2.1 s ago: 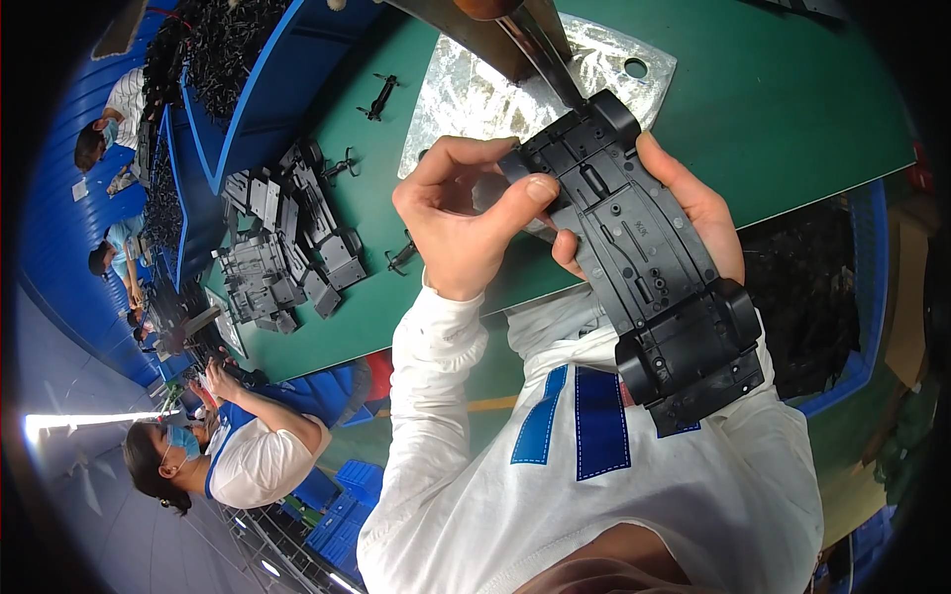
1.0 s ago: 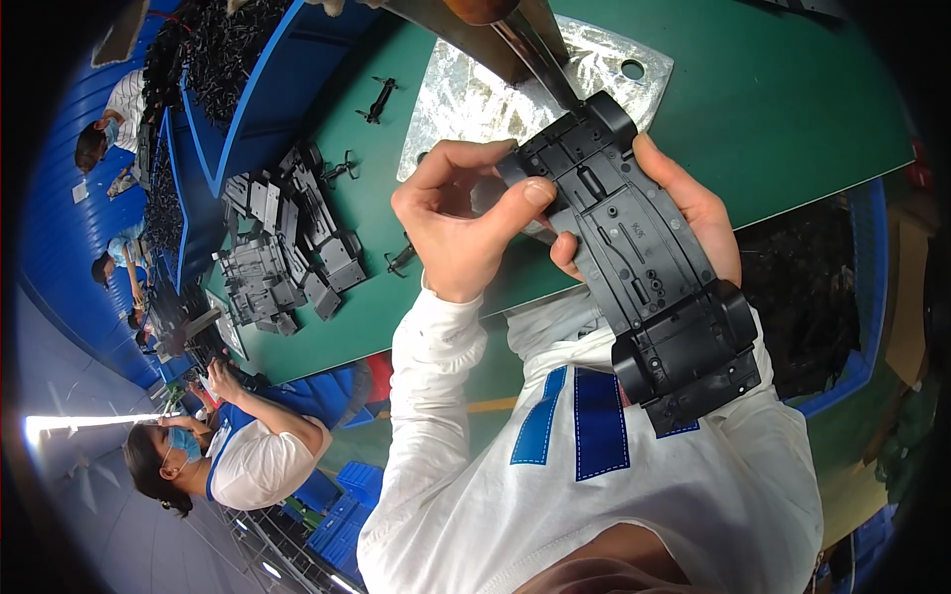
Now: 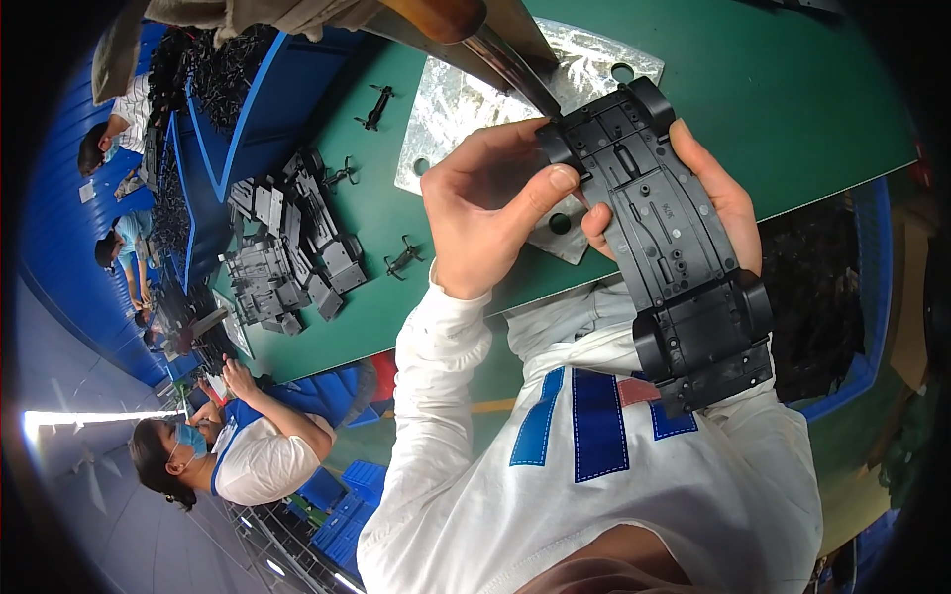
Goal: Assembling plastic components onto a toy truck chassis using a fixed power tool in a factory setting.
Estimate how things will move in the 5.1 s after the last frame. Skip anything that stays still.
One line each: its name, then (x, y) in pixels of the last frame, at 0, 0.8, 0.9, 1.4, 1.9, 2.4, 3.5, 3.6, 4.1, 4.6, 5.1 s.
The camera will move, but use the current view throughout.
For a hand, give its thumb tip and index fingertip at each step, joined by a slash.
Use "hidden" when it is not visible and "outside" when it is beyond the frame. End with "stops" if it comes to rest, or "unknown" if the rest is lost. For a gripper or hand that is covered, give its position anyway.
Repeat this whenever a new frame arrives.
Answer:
black plastic toy truck chassis: (664, 235) (664, 236) (663, 236) (665, 239) (664, 240) (665, 239) (622, 220) (607, 216) (592, 206) (584, 208) (578, 212)
left hand: (573, 174)/(549, 128) (567, 174)/(548, 135) (565, 173)/(546, 135) (568, 174)/(545, 133) (567, 176)/(544, 135) (565, 174)/(541, 135) (533, 167)/(519, 136) (518, 164)/(505, 130) (498, 156)/(482, 125) (490, 160)/(479, 130) (481, 159)/(473, 137)
right hand: (681, 122)/(602, 136) (674, 124)/(603, 132) (672, 125)/(604, 134) (676, 125)/(606, 130) (685, 117)/(601, 125) (675, 126)/(605, 131) (638, 119)/(563, 132) (631, 132)/(547, 133) (627, 142)/(539, 153) (619, 142)/(530, 154) (610, 143)/(523, 158)

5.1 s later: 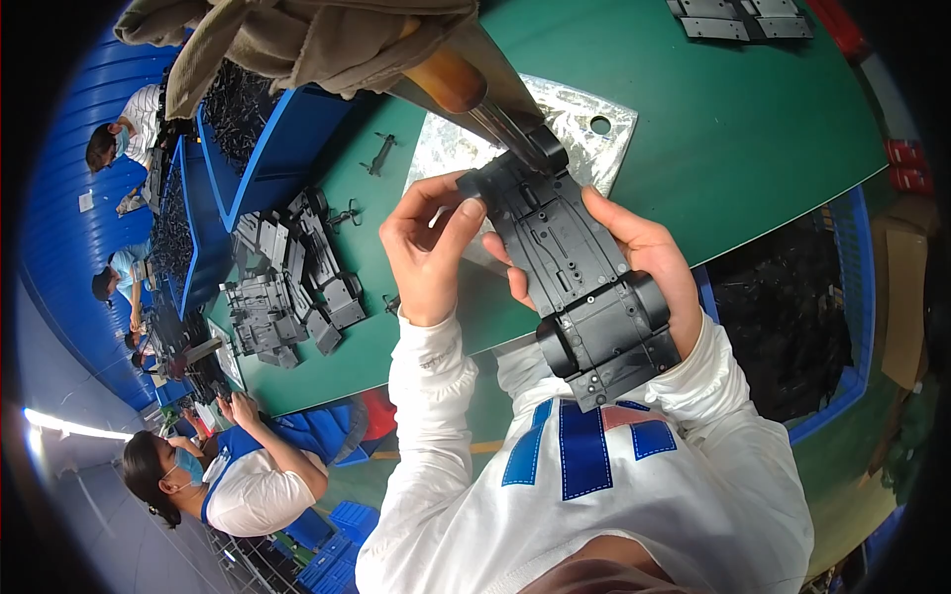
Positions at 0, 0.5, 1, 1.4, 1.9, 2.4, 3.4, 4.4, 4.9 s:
black plastic toy truck chassis: (562, 252) (562, 253) (561, 253) (561, 252) (561, 253) (563, 252) (604, 233) stops

